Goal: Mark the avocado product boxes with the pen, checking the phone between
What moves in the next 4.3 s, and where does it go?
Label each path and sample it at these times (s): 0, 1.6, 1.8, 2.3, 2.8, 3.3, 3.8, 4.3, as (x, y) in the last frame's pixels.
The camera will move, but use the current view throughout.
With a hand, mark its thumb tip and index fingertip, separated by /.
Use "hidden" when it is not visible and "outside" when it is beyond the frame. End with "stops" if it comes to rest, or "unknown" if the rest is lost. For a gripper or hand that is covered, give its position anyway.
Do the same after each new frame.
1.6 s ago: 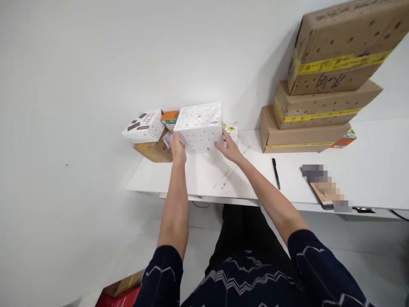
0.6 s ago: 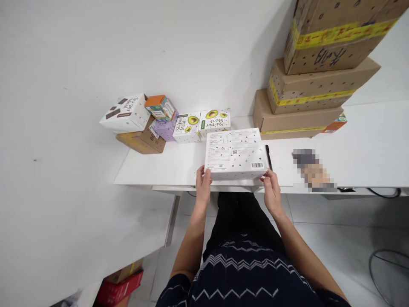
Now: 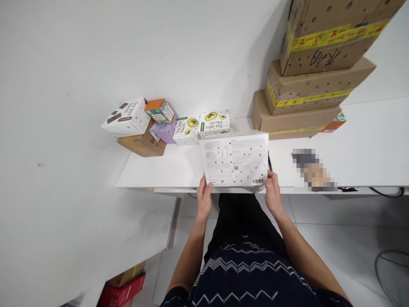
black pen: (270, 161) (270, 161) (269, 159) (316, 160) (272, 158) (265, 158) (266, 157) (277, 155)
left hand: (211, 182)/(209, 172) (210, 185)/(208, 176) (207, 187)/(207, 179) (231, 186)/(233, 179) (238, 185)/(239, 176) (239, 184)/(241, 176) (239, 182)/(240, 176) (237, 180)/(238, 174)
right hand: (267, 178)/(262, 171) (274, 168)/(270, 167) (268, 166)/(273, 166) (291, 158)/(295, 161) (253, 160)/(253, 164) (251, 160)/(250, 165) (251, 160)/(252, 165) (274, 164)/(276, 166)

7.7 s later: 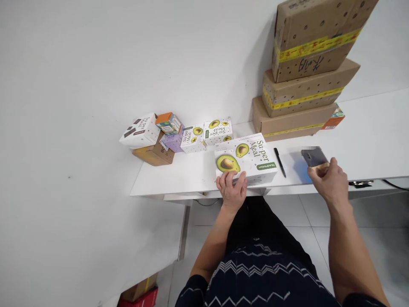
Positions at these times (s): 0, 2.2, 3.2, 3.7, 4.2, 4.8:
large white avocado box: (245, 161) (268, 144) (231, 124) stops
medium white avocado box: (219, 131) (215, 160) (211, 175) (213, 176) (232, 173) (240, 163)
left hand: (244, 179)/(244, 173) (225, 176)/(221, 167) (213, 194)/(202, 180) (202, 192)/(201, 187) (214, 179)/(213, 174) (224, 163)/(220, 158)
right hand: (307, 169)/(328, 158) (296, 166)/(305, 150) (239, 138)/(236, 133) (234, 171)/(231, 169) (249, 192)/(244, 190) (262, 165)/(262, 160)

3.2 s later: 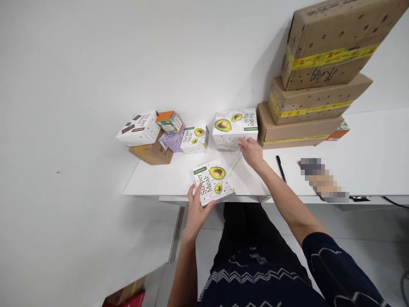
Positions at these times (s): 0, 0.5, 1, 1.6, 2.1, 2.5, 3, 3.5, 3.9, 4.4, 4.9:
medium white avocado box: (213, 182) (214, 182) (235, 181) (243, 171) (243, 173) (243, 174) (245, 171) (246, 174) (248, 173) (249, 179) (249, 179)
left hand: (213, 200)/(201, 185) (200, 197)/(199, 192) (214, 184)/(214, 178) (225, 168)/(222, 163) (223, 182)/(222, 175) (224, 184)/(224, 177) (228, 186)/(223, 173) (226, 188)/(227, 182) (217, 175)/(224, 173) (228, 198)/(226, 187) (226, 196)/(227, 189)
right hand: (242, 144)/(240, 138) (236, 178)/(232, 175) (250, 202)/(245, 198) (265, 174)/(265, 168) (262, 184)/(263, 180) (262, 183)/(262, 176) (264, 183)/(264, 174) (266, 188)/(265, 184) (275, 174)/(265, 171) (269, 194)/(267, 182) (277, 192)/(269, 181)

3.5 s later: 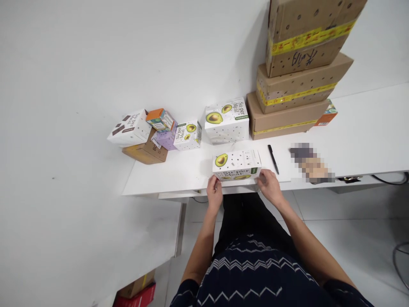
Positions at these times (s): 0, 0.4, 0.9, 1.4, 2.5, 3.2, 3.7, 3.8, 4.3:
black pen: (273, 159) (273, 159) (273, 159) (273, 159) (251, 164) (247, 163) (247, 163) (248, 162) (277, 151)
left hand: (219, 180)/(220, 175) (208, 168)/(216, 166) (221, 189)/(219, 179) (219, 187)/(221, 181) (248, 183)/(246, 175) (249, 184)/(245, 177) stops
right hand: (258, 177)/(257, 173) (262, 162)/(255, 161) (260, 182)/(258, 171) (268, 180)/(260, 170) (238, 162)/(236, 159) (236, 163)/(236, 165) (236, 163)/(236, 166) (236, 162)/(236, 165) (268, 159)/(269, 162)

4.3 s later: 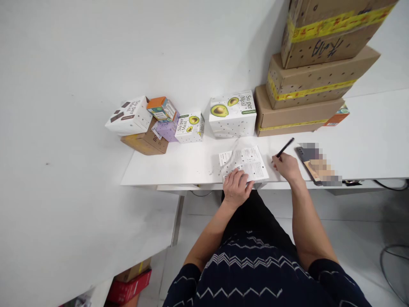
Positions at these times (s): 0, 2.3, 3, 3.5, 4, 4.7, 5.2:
black pen: (283, 149) hidden hidden hidden hidden hidden (260, 158)
gray smartphone: (311, 159) (240, 191) (243, 182) (242, 182) (256, 179) (311, 157) (312, 157)
left hand: (253, 181)/(249, 176) (239, 196)/(239, 185) unknown
right hand: (273, 157)/(274, 160) (248, 179)/(227, 181) (251, 173)/(231, 174) (251, 172)/(231, 174) (265, 171)/(247, 169) (305, 163)/(320, 155) (254, 173)/(256, 166)

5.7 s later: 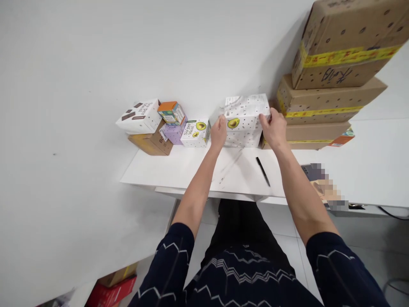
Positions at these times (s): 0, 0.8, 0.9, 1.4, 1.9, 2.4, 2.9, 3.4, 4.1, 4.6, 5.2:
small white avocado box: (196, 133) (196, 132) (201, 143) (227, 176) (242, 179) (238, 179) (226, 168) (243, 176) (248, 179) (248, 176) (251, 179)
black pen: (263, 171) (263, 171) (263, 171) (263, 171) (263, 171) (263, 171) (263, 170) (277, 173) (275, 176) (296, 167) (273, 166)
left hand: (223, 115)/(228, 118) (206, 143)/(194, 137) (211, 155)/(197, 148) (237, 205)/(226, 186) (225, 192)/(224, 186) (222, 189)/(219, 182) (223, 183)/(209, 168) (257, 200)/(266, 195) (223, 187)/(225, 182) (236, 191)/(231, 187) (236, 196)/(229, 186)
right hand: (260, 113)/(264, 111) (242, 179)/(240, 175) (241, 183)/(238, 179) (239, 194)/(242, 181) (259, 195)/(259, 183) (258, 194)/(254, 184) (264, 175)/(262, 175) (275, 177)/(276, 177) (272, 181)/(276, 181) (289, 171)/(297, 171) (260, 160)/(257, 160)

